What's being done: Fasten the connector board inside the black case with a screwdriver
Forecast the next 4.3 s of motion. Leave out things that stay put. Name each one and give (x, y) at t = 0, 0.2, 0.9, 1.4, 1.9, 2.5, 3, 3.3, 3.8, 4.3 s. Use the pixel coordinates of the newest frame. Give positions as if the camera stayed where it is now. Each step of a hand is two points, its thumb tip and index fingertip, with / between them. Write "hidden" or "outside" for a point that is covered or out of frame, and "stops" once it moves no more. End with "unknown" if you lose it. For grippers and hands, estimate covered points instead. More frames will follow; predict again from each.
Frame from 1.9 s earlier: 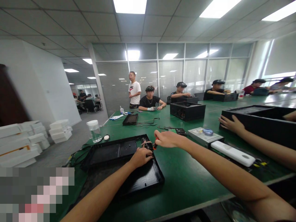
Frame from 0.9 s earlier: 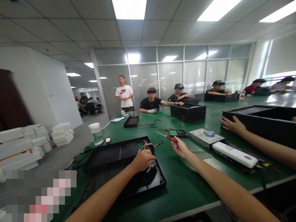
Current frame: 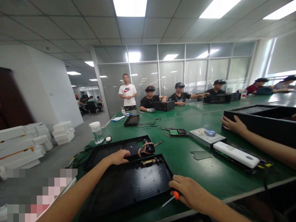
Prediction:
orange-handled screwdriver: (172, 198) (167, 184) (167, 148) (158, 149) (158, 151) (161, 150) (161, 147) (162, 147) (157, 142) (158, 145)
black panel with gold connector board: (130, 187) (130, 182) (129, 146) (126, 147) stops
black panel with ribbon cable: (119, 153) (118, 152) (119, 176) stops
left hand: (128, 160)/(130, 155) (128, 158)/(132, 155) (130, 194)/(132, 194) (131, 194)/(133, 186) (137, 166)/(137, 168) (150, 150)/(151, 151) (148, 150)/(150, 150) (149, 151)/(151, 151) stops
right hand: (176, 193)/(170, 191) (176, 186)/(174, 186) (170, 147)/(168, 146) (158, 152)/(161, 156) (158, 155)/(161, 157) (161, 153)/(164, 154) (161, 150)/(164, 153) (162, 149)/(165, 152) (165, 143)/(164, 142) (164, 141)/(164, 144)

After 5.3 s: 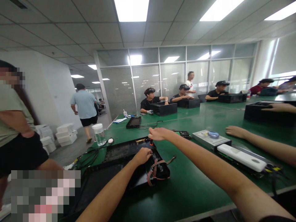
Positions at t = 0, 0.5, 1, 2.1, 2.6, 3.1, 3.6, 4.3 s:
orange-handled screwdriver: (151, 142) (152, 144) (168, 135) (186, 199) (177, 165) (172, 147) (164, 149) (167, 147)
black panel with gold connector board: (128, 149) (128, 149) (128, 149) (130, 148) (135, 155) (134, 180) (134, 179) (131, 181)
black panel with ribbon cable: (120, 178) (120, 178) (120, 178) (136, 180) (132, 170) (125, 154) stops
left hand: (150, 155)/(152, 157) (150, 155)/(150, 157) (150, 153)/(152, 154) (136, 158)/(134, 157) (139, 170)/(138, 169) (138, 201)/(137, 202) (137, 161)/(136, 157) (158, 161)/(158, 160)
right hand: (148, 136)/(152, 135) (148, 138)/(152, 136) (174, 135)/(171, 139) (188, 193)/(184, 194) (162, 159)/(159, 159) (175, 147)/(172, 145) (163, 153)/(169, 157) (165, 151)/(171, 155)

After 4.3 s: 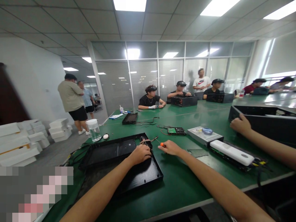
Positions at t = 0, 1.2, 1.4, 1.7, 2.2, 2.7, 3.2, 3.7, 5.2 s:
orange-handled screwdriver: (161, 144) (161, 144) (162, 143) (161, 144) (161, 143) (155, 141) (157, 146) (158, 145) (149, 144)
right hand: (159, 148)/(165, 151) (159, 147)/(164, 150) (159, 147)/(164, 150) (159, 147)/(164, 150) (159, 147)/(165, 150) (163, 139)/(163, 139) (161, 139)/(162, 142) (161, 139)/(162, 141) (145, 136)/(150, 136)

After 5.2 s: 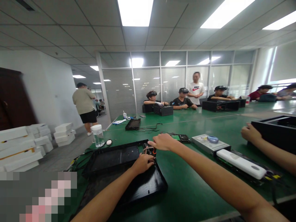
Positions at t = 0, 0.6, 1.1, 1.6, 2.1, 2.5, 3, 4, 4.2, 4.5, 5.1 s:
orange-handled screwdriver: (154, 152) (155, 152) (165, 152) (165, 140) (160, 199) (176, 204) (166, 182) (154, 156) (155, 156) (154, 155) (160, 146)
black panel with gold connector board: (128, 186) (128, 186) (128, 186) (128, 186) (126, 186) (134, 192) (127, 152) stops
black panel with ribbon cable: (119, 158) (119, 158) (119, 158) (119, 158) (120, 158) (120, 158) (118, 176) (120, 185) stops
left hand: (153, 164)/(155, 161) (153, 164)/(155, 161) (153, 164)/(156, 161) (156, 173)/(155, 173) (135, 155)/(133, 151) (130, 165)/(131, 163) (130, 191)/(130, 188) (133, 162)/(139, 156) (136, 162)/(137, 163) (138, 156)/(140, 156) (149, 158)/(151, 159)
right hand: (150, 144)/(156, 144) (152, 145)/(157, 144) (169, 142)/(168, 147) (172, 142)/(170, 144) (167, 194)/(164, 190) (178, 198)/(177, 200) (156, 160)/(153, 157) (156, 161)/(157, 162) (155, 161)/(157, 162) (155, 161)/(157, 162) (158, 150)/(160, 152)

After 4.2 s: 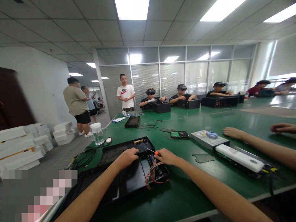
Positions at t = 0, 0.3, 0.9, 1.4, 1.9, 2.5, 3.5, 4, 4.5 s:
orange-handled screwdriver: (154, 152) (154, 151) (160, 143) (158, 144) (158, 140) (157, 143) (159, 147) (157, 148) (154, 146)
left hand: (136, 159)/(136, 160) (138, 152)/(140, 153) (149, 154)/(151, 155) (149, 154)/(151, 156) (148, 156)/(150, 157) (147, 157)/(150, 158) (149, 156)/(151, 153) stops
right hand: (155, 157)/(157, 159) (155, 157)/(157, 158) (158, 147)/(160, 148) (157, 148)/(159, 150) (165, 148)/(163, 145) (163, 143)/(162, 143) (163, 144)/(164, 145) (161, 144)/(161, 146) (156, 142)/(156, 143)

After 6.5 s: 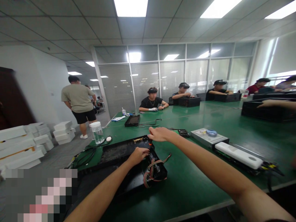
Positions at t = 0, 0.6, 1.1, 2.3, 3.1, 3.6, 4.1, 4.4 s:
orange-handled screwdriver: (150, 142) (166, 131) (159, 161) hidden (162, 146) (157, 151) (155, 152) (159, 147)
black panel with gold connector board: (126, 148) (126, 148) (126, 148) (128, 170) (128, 175) (127, 175) stops
black panel with ribbon cable: (117, 181) (117, 181) (118, 181) hidden (122, 151) stops
left hand: (148, 155)/(151, 153) (148, 153)/(151, 151) (132, 167)/(134, 165) (128, 186)/(127, 188) (146, 159)/(147, 161) (147, 158)/(146, 160) (147, 158)/(148, 160) (151, 154)/(154, 156)
right hand: (148, 137)/(152, 136) (173, 132)/(170, 135) (157, 164)/(160, 165) unknown

